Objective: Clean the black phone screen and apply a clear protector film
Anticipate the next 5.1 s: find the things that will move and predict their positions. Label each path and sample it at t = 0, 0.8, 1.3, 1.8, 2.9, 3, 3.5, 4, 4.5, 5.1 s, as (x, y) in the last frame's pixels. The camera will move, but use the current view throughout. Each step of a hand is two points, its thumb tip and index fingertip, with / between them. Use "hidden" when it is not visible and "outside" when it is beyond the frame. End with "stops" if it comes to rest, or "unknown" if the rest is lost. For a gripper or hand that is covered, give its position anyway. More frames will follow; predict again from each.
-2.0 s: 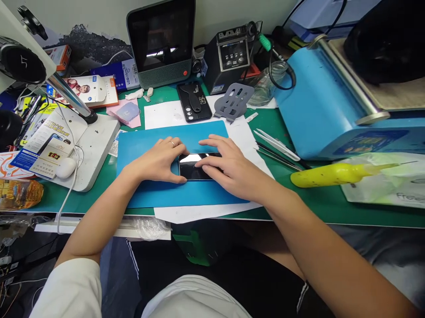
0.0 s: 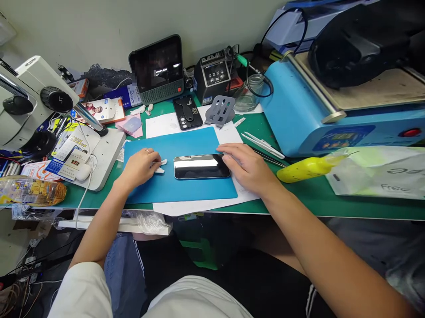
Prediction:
white cleaning wipe: (161, 166) (177, 169) (182, 163) (177, 168) (177, 157) (176, 163) (184, 164) (187, 165) (181, 173) (207, 170)
left hand: (160, 163)/(159, 164) (182, 187)/(182, 175) (193, 183)/(187, 166) (189, 187)/(184, 171) (187, 181)/(185, 162) (187, 185)/(185, 165) (198, 184)/(196, 166) (200, 188)/(197, 167) (195, 201)/(195, 176) (229, 200)/(220, 173)

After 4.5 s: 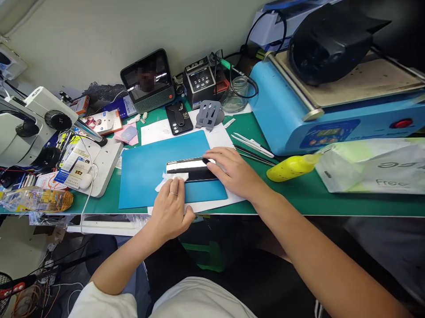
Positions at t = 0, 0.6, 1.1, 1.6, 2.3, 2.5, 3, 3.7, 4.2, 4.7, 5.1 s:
white cleaning wipe: (172, 178) (196, 174) (205, 160) (168, 166) (185, 171) (200, 163) (195, 173) (169, 176) (168, 170) (197, 176) (210, 163)
left hand: (187, 204)/(185, 180) (219, 202)/(210, 176) (237, 186)/(218, 159) (191, 187)/(179, 167) (215, 200)/(200, 174) (229, 191)/(215, 169) (223, 202)/(210, 177) (186, 195)/(181, 176) (184, 188)/(179, 170) (210, 200)/(208, 181) (215, 189)/(219, 171)
right hand: (208, 163)/(200, 158) (216, 158)/(202, 155) (222, 151)/(213, 142) (223, 152)/(211, 143) (222, 156)/(209, 150) (224, 158)/(209, 149) (223, 157)/(209, 149) (220, 153)/(210, 149) (221, 156)/(209, 150) (222, 157)/(207, 151) (224, 159)/(209, 150)

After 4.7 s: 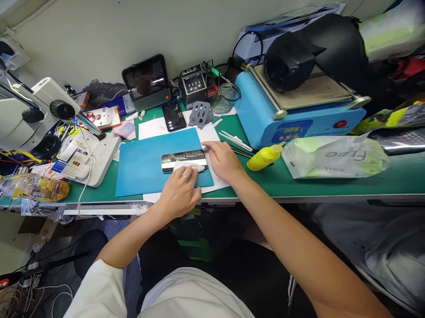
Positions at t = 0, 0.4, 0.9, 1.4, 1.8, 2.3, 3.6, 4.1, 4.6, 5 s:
white cleaning wipe: (189, 166) (201, 155) (189, 150) (204, 149) (205, 152) (201, 156) (166, 164) (169, 158) stops
left hand: (200, 186)/(199, 171) (204, 177)/(208, 162) (191, 170)/(196, 162) (207, 167)/(203, 156) (202, 165)/(201, 158) (197, 170)/(201, 161) (165, 164)/(162, 160) (172, 157)/(166, 152) (174, 157)/(167, 151) (170, 160)/(164, 154)
right hand: (211, 151)/(199, 146) (213, 152)/(200, 144) (215, 152)/(202, 144) (215, 149)/(204, 143) (213, 148)/(202, 143) (218, 152)/(206, 143) (204, 152)/(203, 147) (201, 152)/(201, 146) (205, 150)/(202, 145) (204, 149)/(201, 145)

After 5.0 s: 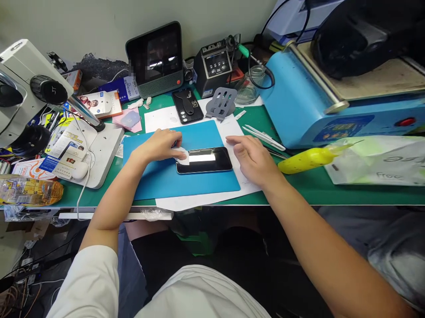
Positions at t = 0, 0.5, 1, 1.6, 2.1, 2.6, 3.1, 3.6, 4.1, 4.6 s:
white cleaning wipe: (183, 157) (182, 167) (179, 167) (202, 161) (180, 162) (181, 162) (176, 162) (189, 162) (173, 152) (169, 160)
left hand: (184, 157)/(177, 150) (185, 168)/(181, 154) (183, 170)/(180, 154) (206, 163)/(205, 141) (185, 169)/(189, 131) (186, 169)/(189, 130) (181, 167)/(182, 128) (196, 166)/(195, 129) (182, 149)/(178, 126) (166, 155)/(172, 156)
right hand: (234, 146)/(222, 141) (236, 144)/(223, 141) (237, 144)/(222, 140) (238, 142)/(221, 140) (241, 141)/(223, 140) (241, 141)/(222, 140) (244, 140)/(223, 142) (240, 142)/(222, 142) (239, 143)/(223, 143) (190, 160)/(183, 158)

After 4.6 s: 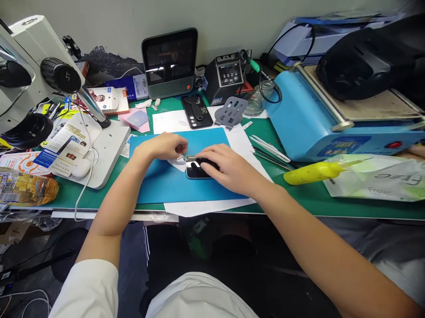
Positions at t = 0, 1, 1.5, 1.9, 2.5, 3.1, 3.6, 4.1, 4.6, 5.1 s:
clear screen protector with black rim: (201, 168) (217, 168) (217, 169) (217, 168) (216, 169) (214, 167) (213, 165) (211, 163) (213, 162) (213, 156)
left hand: (176, 157)/(181, 158) (192, 182)/(186, 159) (192, 183)/(184, 161) (193, 183)/(185, 161) (193, 184)/(183, 161) (192, 182)/(186, 159) (192, 183)/(185, 160) (191, 181)/(186, 159) (192, 180)/(186, 158) (193, 156)/(186, 158)
right hand: (204, 163)/(194, 160) (196, 156)/(186, 160) (195, 155)/(188, 161) (195, 154)/(189, 160) (194, 154)/(190, 161) (198, 149)/(189, 149) (245, 147)/(233, 140) (245, 150)/(233, 143) (248, 148)/(235, 144) (258, 145)/(237, 143)

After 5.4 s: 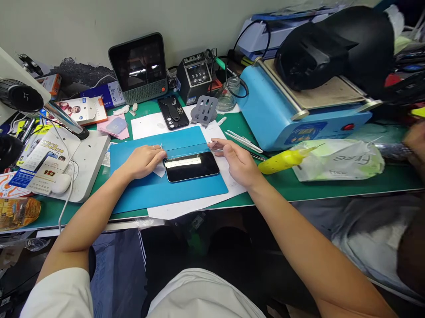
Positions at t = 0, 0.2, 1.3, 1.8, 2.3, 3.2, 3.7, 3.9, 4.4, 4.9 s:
white cleaning wipe: (159, 168) (159, 168) (160, 150) (176, 159) (178, 164) (189, 172) (209, 159) (179, 165) (203, 163) (198, 159)
left hand: (165, 152)/(165, 162) (163, 149)/(163, 159) (159, 149)/(161, 147) (170, 162)/(176, 162) (170, 166)/(182, 168) (179, 176)/(191, 171) (195, 173)/(207, 165) (176, 183)/(187, 170) (214, 203)/(205, 167) (218, 195)/(204, 161)

